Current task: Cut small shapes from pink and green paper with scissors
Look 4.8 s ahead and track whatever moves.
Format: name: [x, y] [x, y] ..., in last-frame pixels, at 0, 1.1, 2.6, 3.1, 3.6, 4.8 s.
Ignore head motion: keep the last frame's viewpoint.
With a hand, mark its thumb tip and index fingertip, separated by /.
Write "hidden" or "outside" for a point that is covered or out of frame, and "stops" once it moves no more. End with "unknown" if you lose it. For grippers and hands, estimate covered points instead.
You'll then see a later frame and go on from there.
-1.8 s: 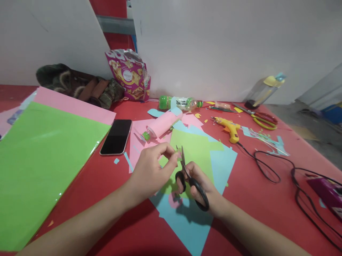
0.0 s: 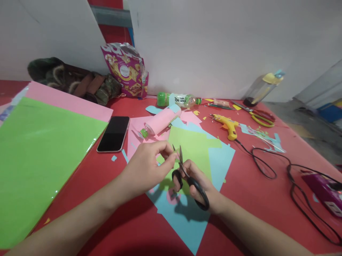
black-handled scissors: [186, 176] [185, 178] [199, 159] [200, 158] [195, 159] [186, 173]
small pink and green paper piece: [177, 154] [175, 155] [183, 163] [185, 164] [178, 156] [173, 150]
left hand: [175, 155]/[173, 164] [174, 155]/[170, 164] [182, 162]/[179, 171] [184, 164]/[180, 173] [180, 156]/[174, 165] [174, 150]/[169, 158]
right hand: [192, 188]/[186, 178] [190, 190]/[186, 179] [184, 165]/[200, 159] [186, 164]/[200, 158] [184, 164]/[196, 160] [190, 182]/[187, 174]

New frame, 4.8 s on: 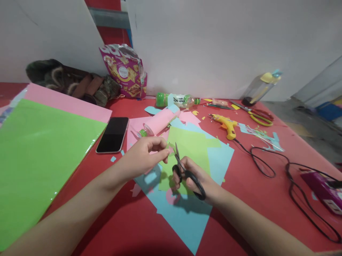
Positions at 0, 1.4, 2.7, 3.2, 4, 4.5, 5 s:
small pink and green paper piece: [172, 150] [174, 155] [177, 157] stops
left hand: [173, 150]/[167, 158] [176, 156]/[169, 166] [178, 155]/[173, 166] [179, 155]/[175, 166] [180, 156]/[173, 169] stops
right hand: [188, 181]/[186, 173] [193, 183]/[185, 174] [199, 178]/[185, 175] [194, 177]/[183, 175] [188, 181]/[184, 176] stops

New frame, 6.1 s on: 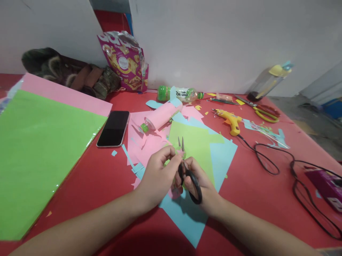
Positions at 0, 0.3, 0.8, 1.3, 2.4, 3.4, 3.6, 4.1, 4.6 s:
black-handled scissors: [186, 170] [186, 169] [201, 157] [202, 158] [203, 154] [187, 171] stops
small pink and green paper piece: [182, 154] [182, 154] [187, 159] [186, 164] [187, 159] [177, 148] stops
left hand: [183, 152]/[176, 166] [182, 151]/[174, 165] [186, 156]/[178, 168] [184, 166]/[176, 173] [187, 158]/[181, 170] [178, 147]/[171, 160] [177, 147]/[170, 160] [178, 148]/[171, 161] [176, 150]/[170, 163]
right hand: [187, 178]/[186, 174] [183, 177]/[187, 173] [192, 159]/[199, 158] [186, 164]/[203, 156] [188, 158]/[204, 154] [192, 183]/[188, 171] stops

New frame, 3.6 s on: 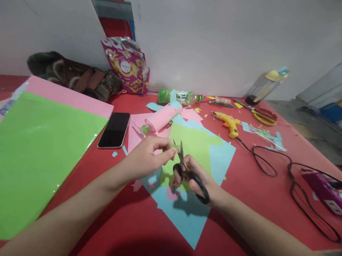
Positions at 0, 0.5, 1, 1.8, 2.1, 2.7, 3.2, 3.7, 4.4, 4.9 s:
small pink and green paper piece: [177, 149] [176, 150] [176, 150] [173, 151] [172, 151] [171, 150] [171, 151] [170, 149] [174, 151] [179, 151]
left hand: [177, 149]/[170, 161] [177, 150]/[170, 162] [176, 151]/[170, 163] [174, 152]/[164, 164] [172, 153]/[162, 164] [172, 152]/[161, 165] [175, 155]/[164, 166] [174, 154]/[161, 166] [176, 153]/[169, 165] [180, 151]/[174, 164]

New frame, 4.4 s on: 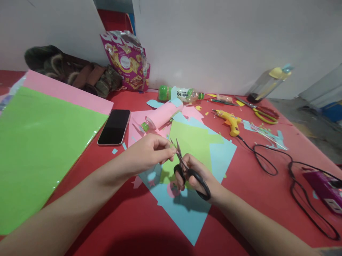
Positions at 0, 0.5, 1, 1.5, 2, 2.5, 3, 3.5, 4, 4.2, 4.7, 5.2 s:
black-handled scissors: [186, 170] [188, 167] [188, 167] [188, 167] [187, 168] [187, 168] [187, 169] [186, 169] [186, 168] [185, 168] [190, 164] [202, 156]
small pink and green paper piece: [175, 149] [180, 149] [181, 149] [181, 150] [181, 151] [181, 152] [181, 152] [181, 152] [181, 152] [181, 151] [181, 147] [187, 160]
left hand: [177, 151]/[170, 163] [181, 148]/[175, 162] [184, 147]/[178, 162] [184, 148]/[179, 165] [184, 148]/[178, 165] [184, 150]/[179, 165] [184, 150]/[179, 166] [183, 150]/[180, 166] [183, 149]/[179, 165] [184, 149]/[179, 166] [183, 148]/[176, 162] [188, 161]/[179, 173]
right hand: [192, 181]/[188, 171] [195, 177]/[188, 169] [194, 175]/[188, 169] [191, 176]/[187, 170] [190, 177]/[188, 171] [190, 177]/[188, 170] [191, 177]/[188, 171] [188, 179]/[188, 173] [186, 178]/[188, 171] [185, 179]/[187, 171] [190, 170]/[191, 164] [189, 160]/[203, 155]

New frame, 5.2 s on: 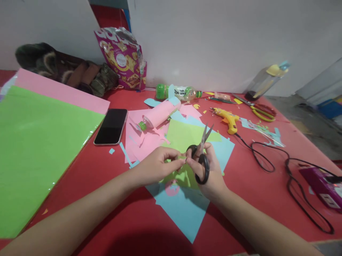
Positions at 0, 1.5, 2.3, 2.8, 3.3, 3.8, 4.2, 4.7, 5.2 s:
black-handled scissors: [199, 154] [202, 154] [183, 167] [182, 169] [182, 170] [181, 172] [189, 162] [189, 162] [194, 157]
small pink and green paper piece: [184, 159] [184, 156] [174, 145] [174, 146] [173, 147] [170, 149] [172, 151] [176, 169] [177, 164]
left hand: [185, 160]/[176, 172] [184, 157]/[179, 167] [173, 145]/[167, 156] [173, 147]/[166, 157] [172, 148]/[162, 159] [171, 149]/[157, 160] [172, 154]/[159, 163] [172, 172]/[168, 185] [174, 168]/[166, 174]
right hand: [186, 158]/[200, 153] [186, 157]/[203, 153] [188, 178]/[185, 169] [187, 179]/[185, 170] [187, 180]/[184, 171] [184, 183]/[183, 173] [180, 167]/[190, 159] [174, 174]/[191, 161] [179, 165]/[196, 156]

